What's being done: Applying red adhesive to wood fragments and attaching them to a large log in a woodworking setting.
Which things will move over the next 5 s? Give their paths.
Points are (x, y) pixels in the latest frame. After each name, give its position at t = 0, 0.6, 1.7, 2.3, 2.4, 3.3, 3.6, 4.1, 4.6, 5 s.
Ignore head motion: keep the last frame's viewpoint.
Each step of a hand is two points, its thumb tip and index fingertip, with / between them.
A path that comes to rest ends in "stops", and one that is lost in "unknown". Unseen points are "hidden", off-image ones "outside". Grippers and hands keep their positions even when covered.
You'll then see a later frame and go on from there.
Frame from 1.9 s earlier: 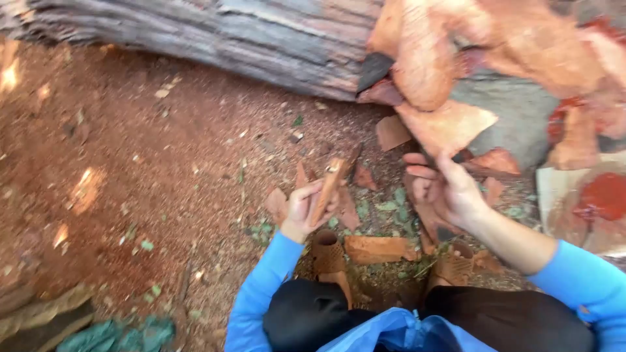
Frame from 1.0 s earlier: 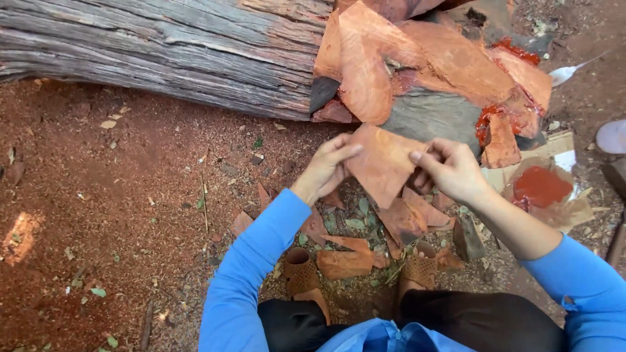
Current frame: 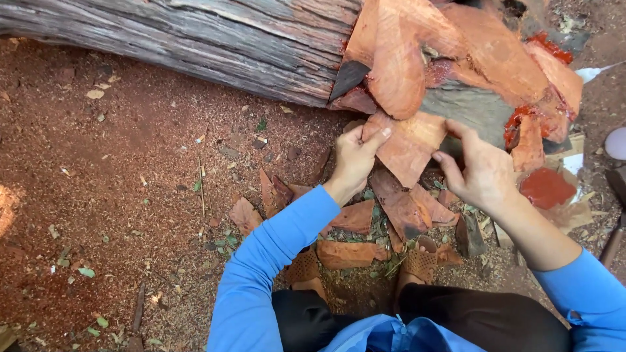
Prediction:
squarish reddish wood slab with a pale knot: (406, 145) (405, 142) (403, 147) (418, 160) (417, 171) (405, 143) (414, 139) stops
left hand: (390, 131)/(373, 147) (410, 163)/(411, 160) (411, 164)/(411, 164) (420, 182)/(418, 192) (421, 199)/(423, 191) (385, 155)/(379, 140) (392, 158)/(386, 145) (393, 157)/(391, 148) (403, 164)/(396, 150) (406, 158)/(409, 145)
right hand: (438, 153)/(451, 122) (445, 146)/(452, 115) (519, 230)/(521, 219) (511, 219)/(509, 209) (508, 213)/(502, 193) (435, 207)/(429, 197) (456, 178)/(459, 156) (448, 178)/(459, 143) (514, 168)/(528, 146) (534, 230)/(537, 221)

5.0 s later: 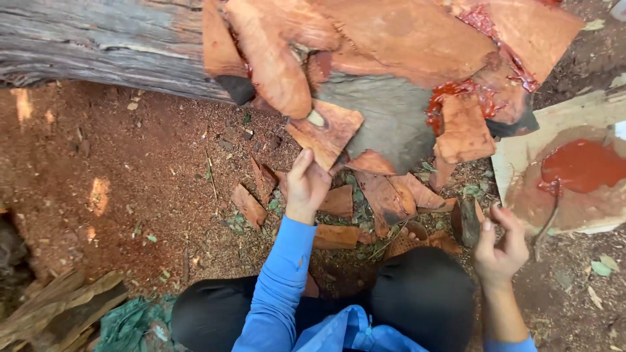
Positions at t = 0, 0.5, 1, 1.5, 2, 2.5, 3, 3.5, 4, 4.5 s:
squarish reddish wood slab with a pale knot: (325, 131) (325, 140) (306, 199) (330, 155) (337, 151) (301, 149) (298, 147) (300, 146) (311, 147) (316, 144)
left hand: (312, 151)/(319, 136) (308, 152)/(305, 130) (312, 214)/(304, 187) (296, 208)/(305, 186) (304, 136)/(313, 128) (288, 179)/(289, 150) (295, 174)/(291, 145) (294, 176)/(297, 154) (289, 170)/(289, 142) (302, 154)/(292, 136)
right hand: (491, 221)/(495, 210) (492, 218)/(490, 209) (324, 230)/(315, 212) (343, 191)/(345, 184) (340, 206)/(338, 194) (318, 180)/(316, 175) (324, 170)/(324, 166) (325, 173)/(337, 166) (332, 176)/(340, 169) (326, 181)/(329, 161)

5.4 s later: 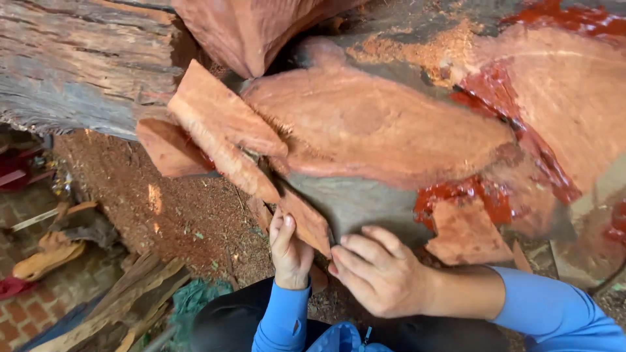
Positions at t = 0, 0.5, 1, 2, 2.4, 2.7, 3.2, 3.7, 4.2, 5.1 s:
squarish reddish wood slab with a pale knot: (305, 219) (303, 220) (294, 222) (316, 201) (296, 300) (294, 256) (298, 212) (305, 204) (292, 220) (317, 206)
left hand: (290, 218)/(293, 195) (290, 216)/(292, 197) (293, 226)/(298, 209) (292, 212)/(301, 193) (280, 285)/(309, 275) (276, 250)/(294, 240) (290, 223)/(293, 199) (281, 216)/(301, 186) (279, 220)/(293, 201) (286, 217)/(305, 188)
right hand: (330, 266)/(337, 261) (361, 292)/(368, 281) (572, 327)/(560, 315) (422, 280)/(425, 268) (299, 311)/(292, 287) (294, 259)/(308, 262) (418, 332)/(431, 318) (508, 294)/(508, 282) (498, 278)/(490, 272) (468, 305)/(458, 295)

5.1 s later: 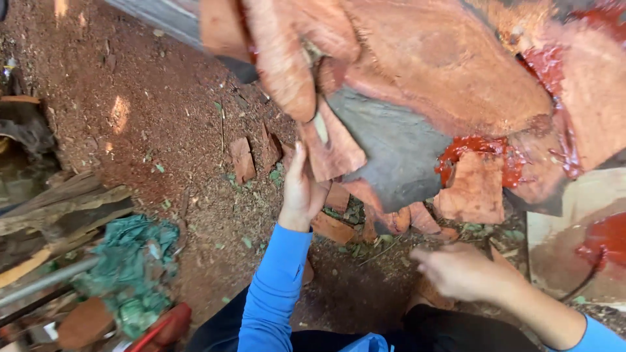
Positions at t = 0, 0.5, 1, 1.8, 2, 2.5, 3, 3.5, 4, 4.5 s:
squarish reddish wood slab with a pale knot: (331, 143) (338, 127) (302, 203) (303, 148) (304, 147) (303, 147) (302, 147) (303, 143) (320, 141) (323, 137)
left hand: (300, 142)/(323, 123) (330, 158)/(307, 146) (298, 228)/(297, 219) (287, 142)/(282, 132) (288, 135)/(281, 124) (290, 133)/(286, 122) (288, 137)/(294, 129) (288, 141)/(295, 133) (288, 136)/(306, 119) (305, 154)/(314, 137)
right hand: (425, 273)/(418, 265) (341, 343)/(332, 299) (308, 241)/(298, 212) (362, 248)/(357, 238) (391, 248)/(383, 241) (405, 247)/(400, 249) (402, 249)/(402, 238) (410, 244)/(410, 253) (424, 243)/(421, 236) (462, 256)/(462, 248)

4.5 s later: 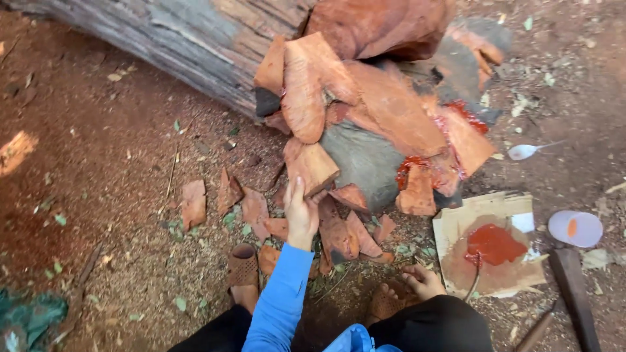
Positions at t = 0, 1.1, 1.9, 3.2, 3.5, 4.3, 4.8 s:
right hand: (404, 276)/(402, 271) (397, 283)/(396, 276) (411, 287)/(409, 280) (398, 282)/(391, 277) (400, 281)/(393, 275) (394, 278)/(388, 272) (401, 284)/(396, 278)

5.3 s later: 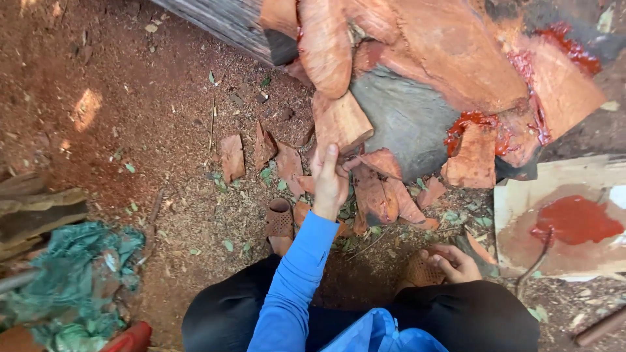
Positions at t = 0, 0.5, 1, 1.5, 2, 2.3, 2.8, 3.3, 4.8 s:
thin bent glue applicator stick: (537, 261) (537, 261) (543, 258) (564, 262) (562, 260) (547, 254) (583, 268) (620, 279) (435, 130)
left hand: (333, 147)/(332, 134) (336, 142)/(332, 129) (357, 181)/(365, 183) (499, 223)/(491, 218) (503, 223)/(498, 223) (501, 223)/(497, 223) (493, 223)/(486, 222) (339, 213)/(332, 219) (324, 144)/(333, 142)
right hand: (432, 255)/(431, 244) (449, 255)/(451, 246) (528, 279)/(542, 281) (542, 286)/(546, 282) (543, 280)/(546, 277) (536, 274)/(536, 267) (565, 284)/(568, 277) (612, 290)/(601, 279) (454, 147)/(460, 140)

